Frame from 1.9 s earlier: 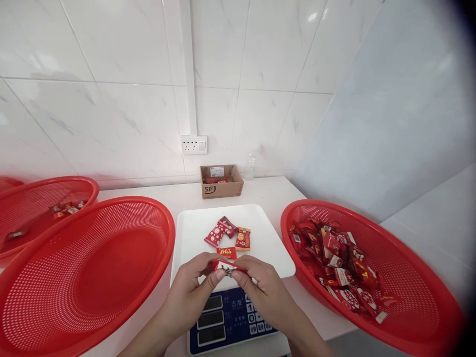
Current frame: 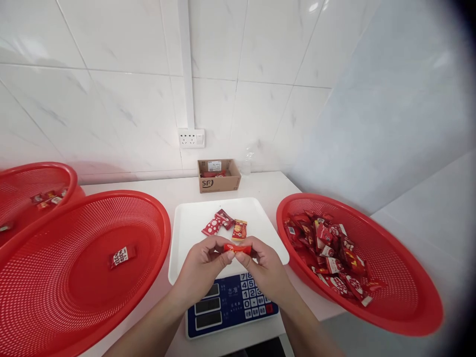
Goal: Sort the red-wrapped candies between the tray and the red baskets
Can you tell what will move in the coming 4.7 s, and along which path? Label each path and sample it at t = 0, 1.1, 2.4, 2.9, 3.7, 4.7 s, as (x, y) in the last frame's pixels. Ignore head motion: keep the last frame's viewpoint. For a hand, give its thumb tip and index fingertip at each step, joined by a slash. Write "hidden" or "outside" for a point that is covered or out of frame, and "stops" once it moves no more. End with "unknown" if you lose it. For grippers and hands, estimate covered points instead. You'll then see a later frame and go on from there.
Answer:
small red candy with yellow lettering: (237, 249) (235, 251) (227, 250) (235, 254) (231, 263) (226, 264)
left hand: (238, 251)/(236, 252) (232, 241)/(226, 264) (222, 238)/(222, 260) (231, 248)/(227, 266) (229, 255)/(219, 278) (223, 258)/(215, 284)
right hand: (236, 250)/(238, 257) (241, 240)/(243, 261) (239, 253)/(227, 241) (242, 242)/(241, 263) (238, 251)/(241, 280) (232, 251)/(236, 281)

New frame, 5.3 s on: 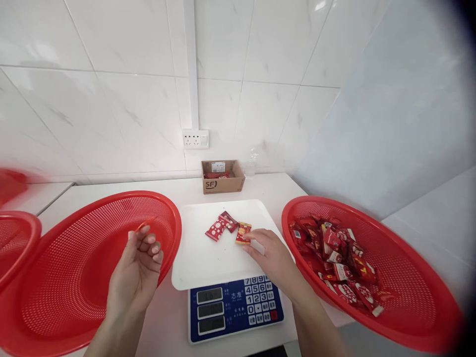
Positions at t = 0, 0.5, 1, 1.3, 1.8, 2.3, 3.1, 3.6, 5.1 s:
small red candy with yellow lettering: (140, 228) (149, 225) stops
red candy with gold ends: (243, 234) (249, 245) (247, 262) (246, 258) (240, 257) (237, 253) (228, 253) (238, 244) (236, 243)
left hand: (138, 232)/(149, 230) (220, 257)/(224, 250) (240, 260)/(236, 281) (244, 264)/(240, 276) (239, 260)/(233, 269) (224, 242)/(222, 262) (227, 244)/(228, 262) (227, 243)/(233, 259) (226, 241)/(235, 257)
right hand: (247, 244)/(243, 238) (257, 238)/(256, 243) (250, 250)/(251, 274) (246, 248)/(247, 271) (250, 242)/(250, 264) (248, 247)/(243, 261) (240, 257)/(235, 264) (247, 247)/(249, 266) (246, 245)/(252, 263)

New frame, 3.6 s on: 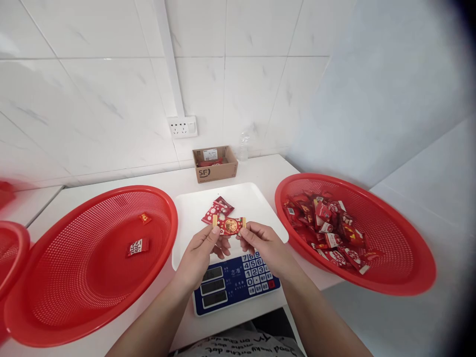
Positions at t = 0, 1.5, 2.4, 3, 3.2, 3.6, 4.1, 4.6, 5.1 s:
right hand: (240, 227)/(243, 243) (238, 225)/(245, 240) (243, 217)/(248, 239) (243, 217)/(246, 239) (243, 217)/(243, 238) (242, 216)/(243, 236) (242, 217)/(246, 237) (243, 218)/(247, 238) (240, 217)/(240, 227)

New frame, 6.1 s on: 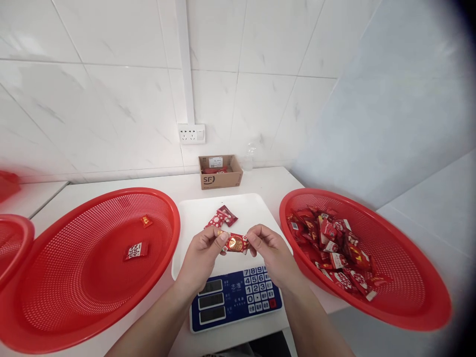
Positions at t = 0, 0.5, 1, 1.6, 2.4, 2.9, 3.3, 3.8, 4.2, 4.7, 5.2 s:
red candy with gold ends: (234, 242) (231, 240) (240, 230) (237, 232) (239, 234) (238, 233) (239, 233) (239, 234) (238, 234) (235, 237) (234, 239)
left hand: (229, 230)/(227, 245) (224, 228)/(224, 240) (234, 235)/(237, 224) (229, 229)/(234, 228) (231, 229)/(227, 240) (229, 230)/(226, 239) (230, 229)/(226, 238) (232, 232)/(230, 235) (233, 235)/(232, 234) (232, 237)/(229, 226) (227, 234)/(231, 229)
right hand: (249, 231)/(250, 243) (239, 245)/(240, 258) (242, 238)/(250, 253) (247, 231)/(245, 234) (247, 229)/(243, 240) (246, 229)/(242, 241) (241, 233)/(236, 236) (241, 234)/(237, 238) (241, 234)/(236, 238) (241, 237)/(241, 233) (236, 244)/(239, 246)

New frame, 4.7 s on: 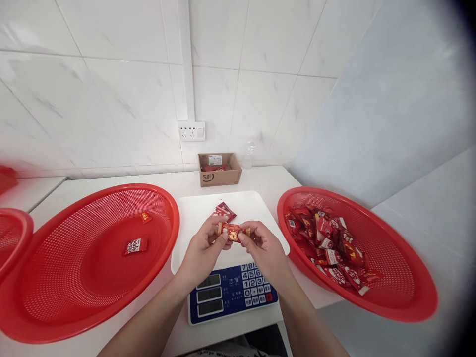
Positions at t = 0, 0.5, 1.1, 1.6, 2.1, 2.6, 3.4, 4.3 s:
right hand: (240, 232)/(239, 228) (235, 239)/(237, 241) (244, 229)/(244, 229) (244, 228)/(244, 221) stops

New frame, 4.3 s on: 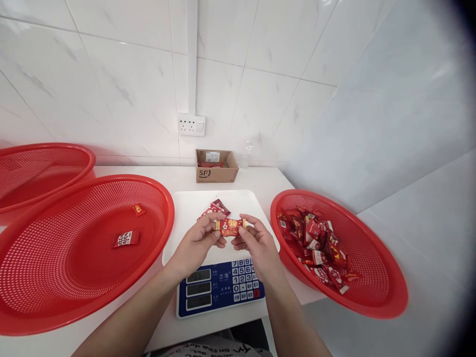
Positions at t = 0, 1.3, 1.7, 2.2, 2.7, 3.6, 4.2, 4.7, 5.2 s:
red candy with gold ends: (231, 227) (231, 227) (231, 227) (231, 227) (232, 227) (232, 230) (182, 241) (139, 251) (139, 251)
red candy with white dots: (209, 212) (209, 212) (209, 212) (209, 212) (209, 212) (209, 212) (209, 212) (209, 235) (216, 237)
left hand: (224, 229)/(226, 218) (223, 230)/(225, 218) (223, 230)/(225, 219) (224, 230)/(225, 219) (224, 227)/(224, 222) (224, 224)/(223, 228) (159, 229)/(156, 223) (208, 239)/(215, 224) (210, 230)/(218, 227)
right hand: (240, 226)/(239, 217) (241, 226)/(240, 216) (241, 227)/(240, 216) (240, 227)/(240, 216) (238, 230)/(239, 217) (237, 234)/(238, 220) (224, 220)/(213, 209) (222, 226)/(214, 228) (225, 233)/(216, 224)

